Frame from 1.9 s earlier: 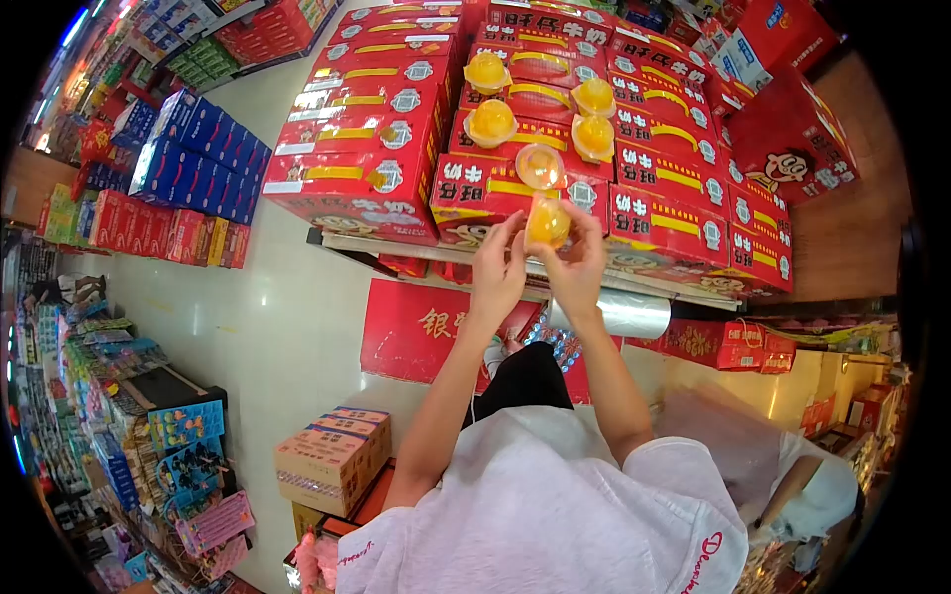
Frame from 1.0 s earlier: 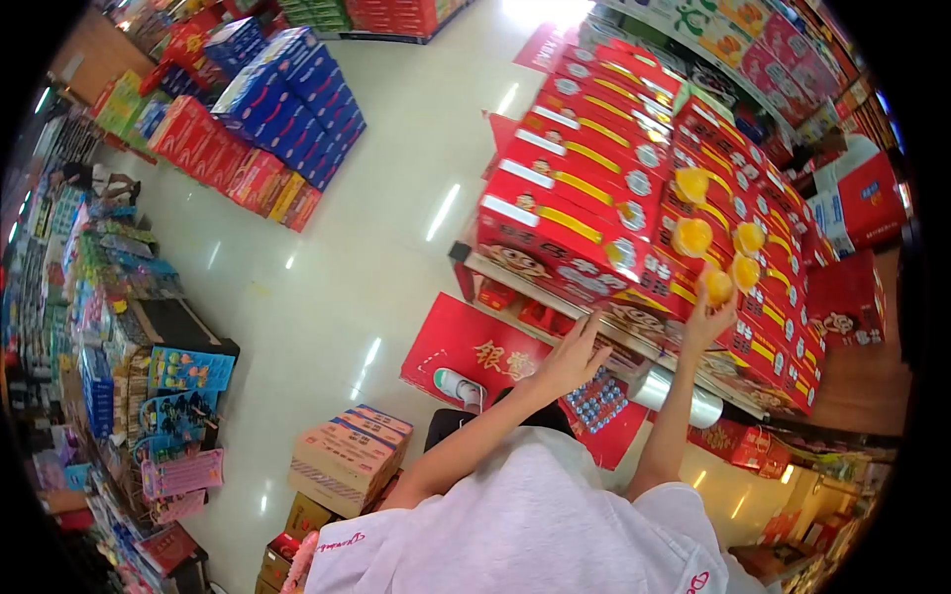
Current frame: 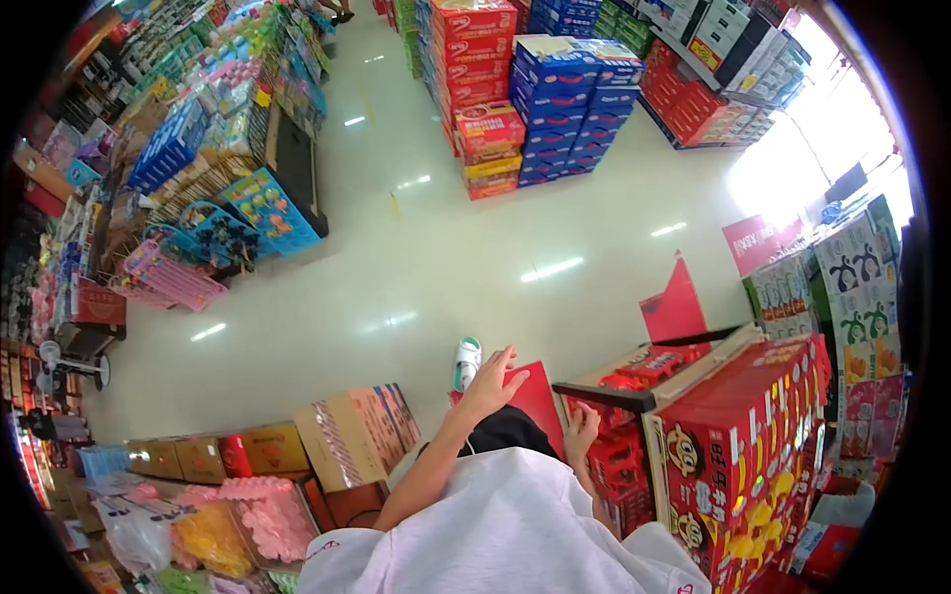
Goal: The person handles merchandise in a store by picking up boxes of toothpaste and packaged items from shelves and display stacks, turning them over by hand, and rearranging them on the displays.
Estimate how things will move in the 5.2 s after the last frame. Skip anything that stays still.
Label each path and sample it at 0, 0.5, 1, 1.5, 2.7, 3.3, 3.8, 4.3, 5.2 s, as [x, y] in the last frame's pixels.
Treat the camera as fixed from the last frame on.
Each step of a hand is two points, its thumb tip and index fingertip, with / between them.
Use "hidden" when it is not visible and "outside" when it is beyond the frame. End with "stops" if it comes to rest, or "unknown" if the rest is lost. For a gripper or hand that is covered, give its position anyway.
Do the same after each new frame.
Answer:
blue toothpaste box: [181, 151] [181, 151] [181, 151] [181, 151] [181, 151] [195, 126] [189, 135] [210, 119] [319, 54]
left hand: [526, 375]/[513, 346] [427, 261]/[406, 232] [317, 185]/[304, 179] [245, 174]/[232, 175] [182, 132]/[168, 145] [175, 138]/[166, 151] [143, 131]/[144, 143] [153, 121]/[159, 128] [273, 35]/[280, 40]
right hand: [579, 410]/[580, 405] [458, 265]/[456, 258] [351, 198]/[353, 193] [257, 177]/[262, 173] [206, 94]/[208, 95] [189, 91]/[195, 93] [203, 98]/[209, 95] [215, 86]/[228, 83] [330, 20]/[344, 25]

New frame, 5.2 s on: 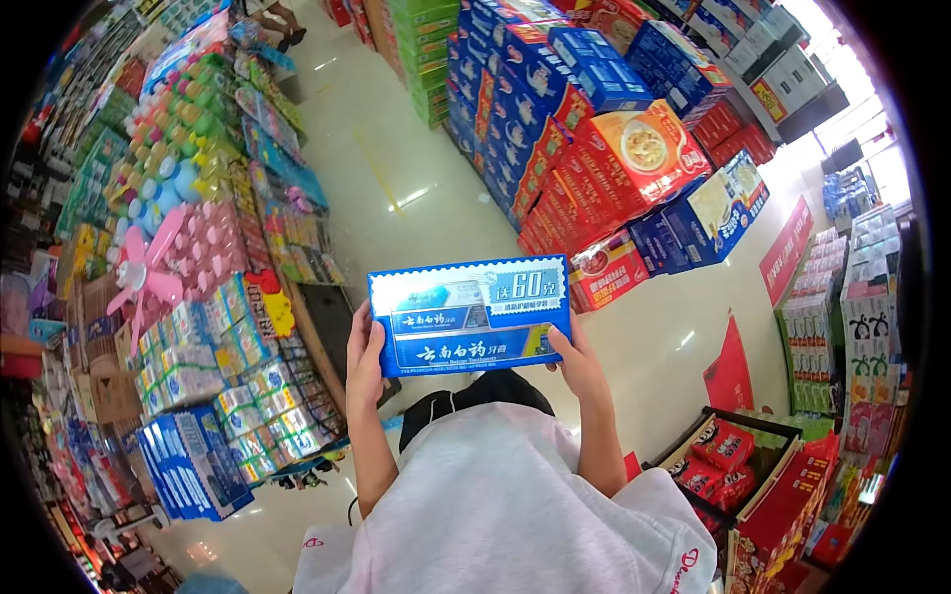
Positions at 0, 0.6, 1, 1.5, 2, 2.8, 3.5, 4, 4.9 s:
blue toothpaste box: [470, 315] [513, 243] [521, 191] [502, 114] [530, 92] [582, 47] [588, 43] [575, 48] [593, 28]
blue toothpaste box: [597, 67] [597, 67] [597, 67] [597, 67] [597, 67] [597, 67] [597, 67] [597, 67] [538, 88]
left hand: [376, 320]/[377, 300] [436, 242]/[423, 231] [454, 166]/[447, 163] [437, 83]/[439, 87] [470, 54]/[473, 61] [527, 3]/[524, 15] [544, 21]/[536, 24] [528, 38]/[518, 27] [518, 38]/[511, 47]
right hand: [551, 329]/[551, 302] [584, 265]/[583, 245] [578, 226]/[583, 219] [542, 150]/[561, 151] [538, 129]/[584, 127] [582, 84]/[628, 75] [599, 67]/[653, 72] [587, 73]/[618, 57] [632, 51]/[656, 53]

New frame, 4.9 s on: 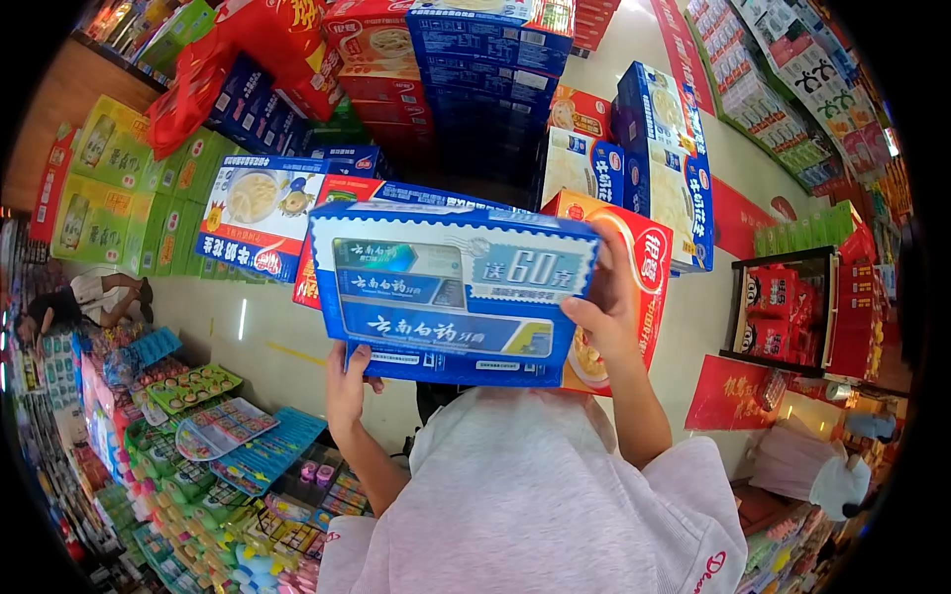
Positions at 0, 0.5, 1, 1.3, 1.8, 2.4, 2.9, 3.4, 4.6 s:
blue toothpaste box: [452, 282] [483, 198] [484, 187] [481, 193] [478, 193] [474, 216] [471, 219] [489, 214] [468, 183]
blue toothpaste box: [450, 365] [450, 323] [442, 316] [431, 312] [424, 300] [429, 306] [455, 296] [465, 294] [420, 231]
left hand: [366, 346]/[361, 327] [339, 351]/[333, 311] [376, 347]/[323, 300] [322, 370]/[313, 306] [300, 338]/[304, 284] [313, 349]/[304, 287] [347, 326]/[343, 260] [353, 304]/[335, 212] [375, 262]/[374, 240]
right hand: [563, 304]/[590, 221] [573, 250]/[621, 176] [573, 235]/[621, 163] [572, 246]/[614, 175] [563, 251]/[588, 181] [555, 279]/[567, 211] [630, 270]/[563, 204] [560, 369]/[604, 228] [508, 284]/[550, 198]

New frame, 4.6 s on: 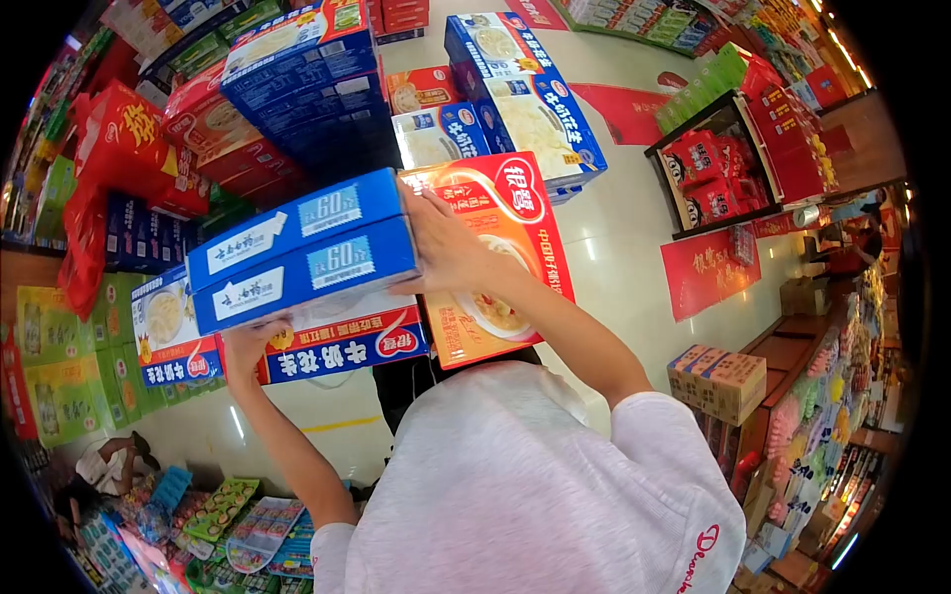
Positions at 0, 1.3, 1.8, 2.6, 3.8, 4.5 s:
blue toothpaste box: [294, 226] [281, 225] [281, 205] stops
blue toothpaste box: [306, 278] [306, 269] [288, 265] [297, 227] stops
left hand: [284, 326]/[273, 307] [272, 315]/[254, 306] [249, 312]/[213, 295] [481, 462]/[492, 438] [543, 579]/[554, 573] [563, 587]/[568, 585]
right hand: [400, 288]/[394, 188] [409, 287]/[387, 186] [402, 291]/[414, 187] [444, 471]/[513, 456] [531, 571]/[562, 576] outside

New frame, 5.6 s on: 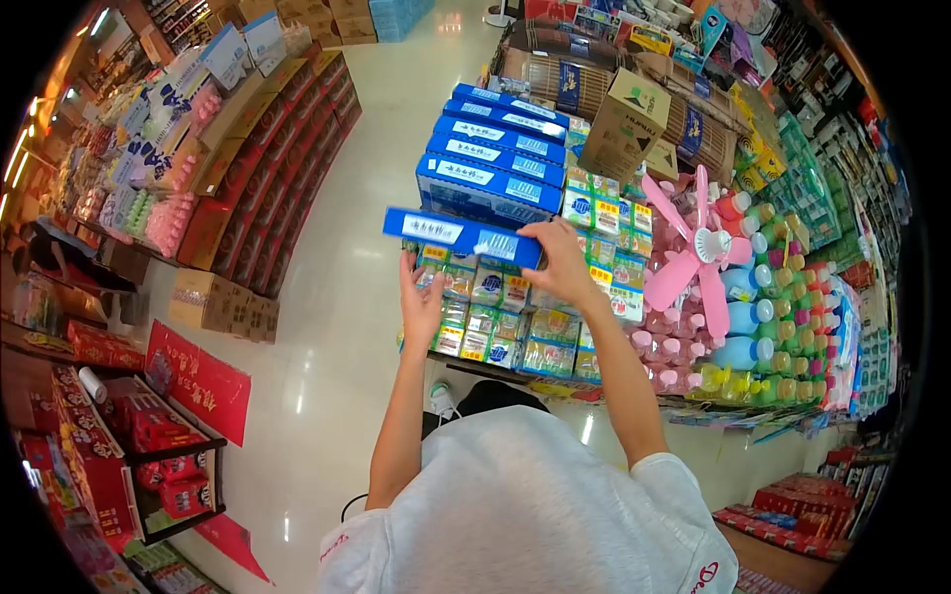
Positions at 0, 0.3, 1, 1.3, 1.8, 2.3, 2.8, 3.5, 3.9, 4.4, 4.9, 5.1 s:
blue toothpaste box: [462, 239] [462, 255] [470, 285] [479, 313] [486, 414] [457, 506] outside outside stops
left hand: [443, 275]/[406, 251] [437, 279]/[395, 262] [424, 341]/[395, 328] [444, 384]/[406, 372] [467, 468]/[425, 478] [455, 554]/[437, 571] outside outside outside outside outside outside
right hand: [524, 273]/[523, 240] [525, 276]/[530, 238] [542, 284]/[549, 223] [558, 292]/[561, 221] [546, 365]/[523, 301] [486, 460]/[469, 436] outside/[439, 586] outside outside outside stops

